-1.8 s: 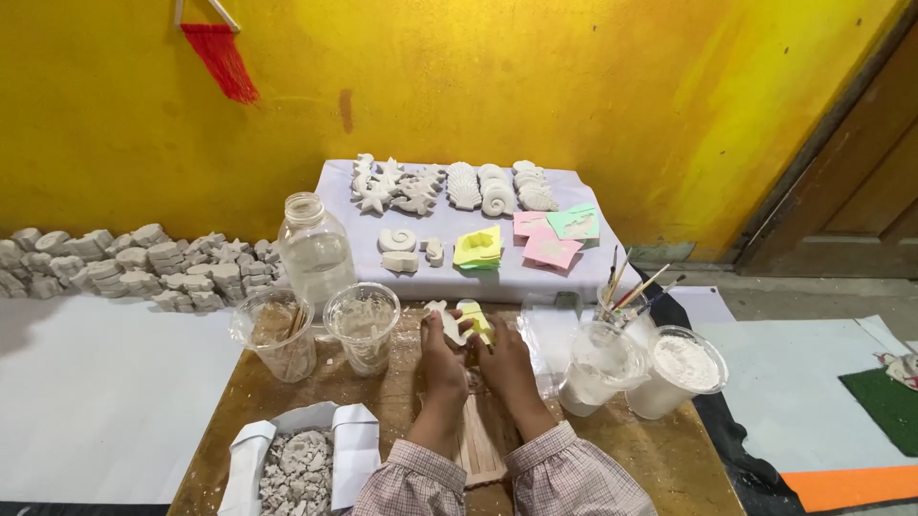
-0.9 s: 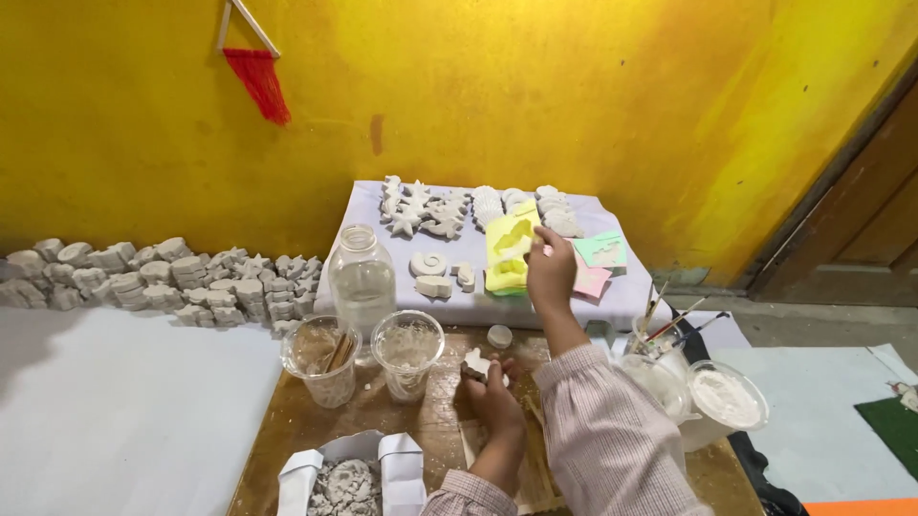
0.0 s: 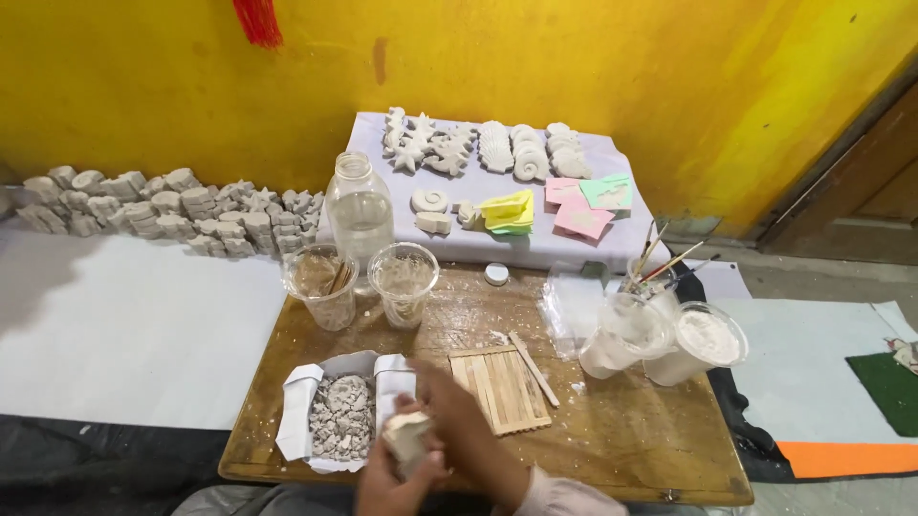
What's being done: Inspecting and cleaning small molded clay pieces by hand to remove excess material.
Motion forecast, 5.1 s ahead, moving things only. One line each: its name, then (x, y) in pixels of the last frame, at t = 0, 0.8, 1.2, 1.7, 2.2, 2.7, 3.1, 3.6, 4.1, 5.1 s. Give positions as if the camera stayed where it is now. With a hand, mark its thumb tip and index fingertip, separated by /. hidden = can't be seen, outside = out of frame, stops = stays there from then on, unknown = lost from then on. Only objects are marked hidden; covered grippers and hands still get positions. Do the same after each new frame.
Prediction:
white seahorse clay piece: (406, 439) (373, 405) (438, 395) (442, 406) (467, 418) (490, 384) (492, 309) (479, 310) (474, 308) (501, 345)
white paper box of clay scraps: (341, 413) (444, 406) (508, 405) (513, 392) stops
wooden craft stick: (534, 368) (534, 368) (543, 364) (554, 359) (523, 336) (492, 314) (550, 284) (547, 316) (513, 342) (518, 318)
left hand: (438, 459)/(416, 419) (408, 421)/(378, 390) (471, 415)/(441, 380) (439, 401)/(453, 387) (450, 402)/(487, 384) (475, 366)/(510, 354) (483, 294)/(512, 300) (463, 294)/(506, 295) (457, 292)/(491, 278) (497, 322)/(528, 334)
right hand: (409, 381)/(402, 368) (479, 388)/(489, 357) (566, 379)/(560, 362) (558, 379)/(554, 367) (531, 362)/(535, 350) (499, 325)/(508, 335) (551, 301)/(538, 307) (563, 324)/(548, 327) (517, 351)/(509, 361) (541, 322)/(536, 315)

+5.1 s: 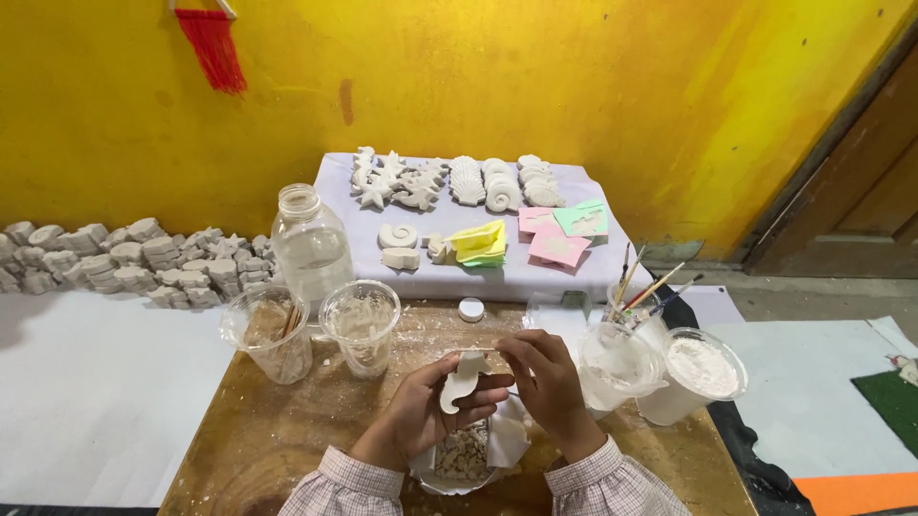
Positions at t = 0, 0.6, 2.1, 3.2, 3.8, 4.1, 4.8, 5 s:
white seahorse clay piece: (462, 381) (458, 382) (452, 381) (446, 377) (447, 379) (445, 378) (441, 373) (436, 359)
wooden craft stick: (480, 350) (478, 351) (472, 355) (472, 362) (473, 357) (468, 366) (467, 367) (483, 346)
left hand: (455, 355)/(492, 368) (454, 354)/(493, 376) (447, 354)/(485, 379) (443, 352)/(480, 374) (446, 355)/(483, 378) (445, 353)/(479, 378) (437, 351)/(474, 359) (426, 341)/(458, 356)
right hand: (507, 354)/(499, 345) (505, 355)/(498, 345) (502, 359)/(494, 352) (498, 363)/(492, 356) (504, 362)/(496, 353) (506, 366)/(495, 360) (501, 367)/(491, 362) (506, 360)/(503, 353)

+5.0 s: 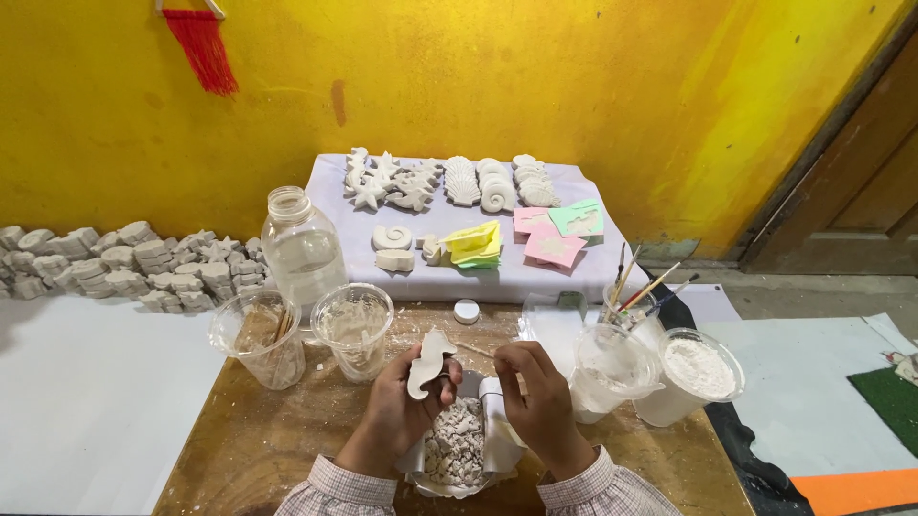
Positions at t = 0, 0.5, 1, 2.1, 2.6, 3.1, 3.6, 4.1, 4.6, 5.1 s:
white seahorse clay piece: (429, 363) (432, 378) (437, 371) (443, 376) stops
wooden craft stick: (476, 350) (469, 354) (468, 351) (459, 353) (461, 360) (462, 354) (458, 359) (460, 360) (450, 359) (459, 364)
left hand: (419, 345)/(451, 360) (427, 347)/(460, 360) (418, 343)/(438, 346) (421, 347)/(460, 344) stops
right hand: (500, 364)/(496, 357) (489, 369)/(488, 360) (491, 369)/(489, 358) (479, 375)/(475, 356) (478, 376)/(476, 361) (480, 374)/(477, 363) (474, 382)/(471, 366) (478, 381)/(478, 371) (470, 385)/(468, 372) (478, 381)/(474, 367)

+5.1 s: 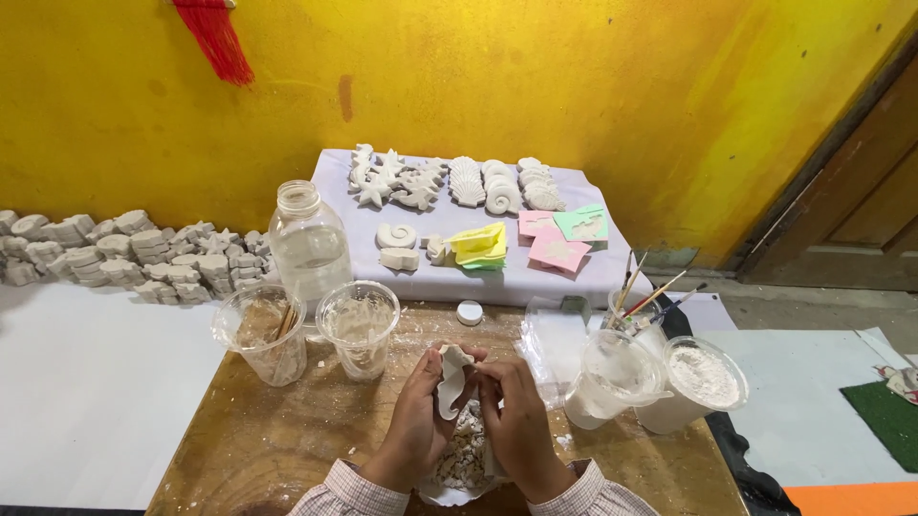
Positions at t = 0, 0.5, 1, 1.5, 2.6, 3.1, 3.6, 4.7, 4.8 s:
wooden craft stick: (465, 365) (458, 367) (450, 376) (451, 370) (441, 374) (440, 375) (449, 370) stops
right hand: (483, 383)/(480, 369) (477, 384)/(474, 376) (478, 386)/(473, 380) (475, 385)/(472, 379) (466, 390)/(463, 382) (466, 389)/(464, 380) (473, 382)/(473, 376) stops

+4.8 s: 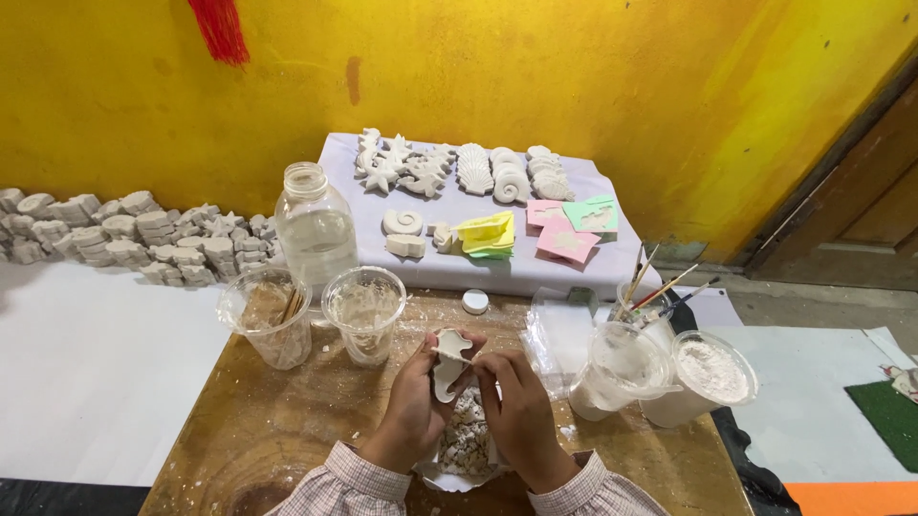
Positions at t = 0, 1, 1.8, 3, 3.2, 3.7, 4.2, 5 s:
wooden craft stick: (453, 355) (443, 364) (445, 365) (443, 365) (434, 379) (439, 376) (442, 372) (451, 363)
right hand: (478, 371)/(477, 364) (467, 380)/(466, 373) (466, 386)/(468, 376) (470, 381)/(466, 375) (462, 390)/(457, 387) (468, 384)/(465, 386) (470, 386)/(466, 379) (472, 380)/(470, 376)

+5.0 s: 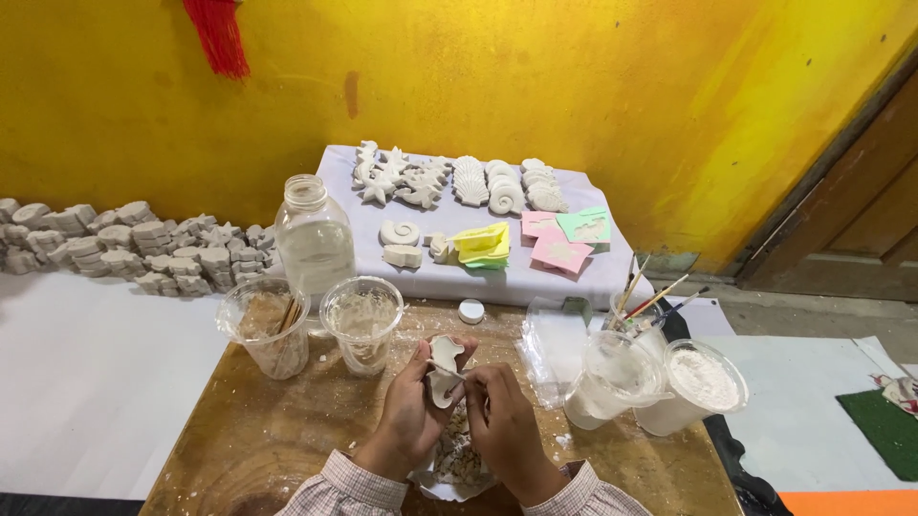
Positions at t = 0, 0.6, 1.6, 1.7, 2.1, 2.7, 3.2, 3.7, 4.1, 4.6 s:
wooden craft stick: (448, 371) (453, 367) (457, 361) (453, 367) (446, 373) (434, 383) (432, 391) (434, 396) (435, 403) (445, 374)

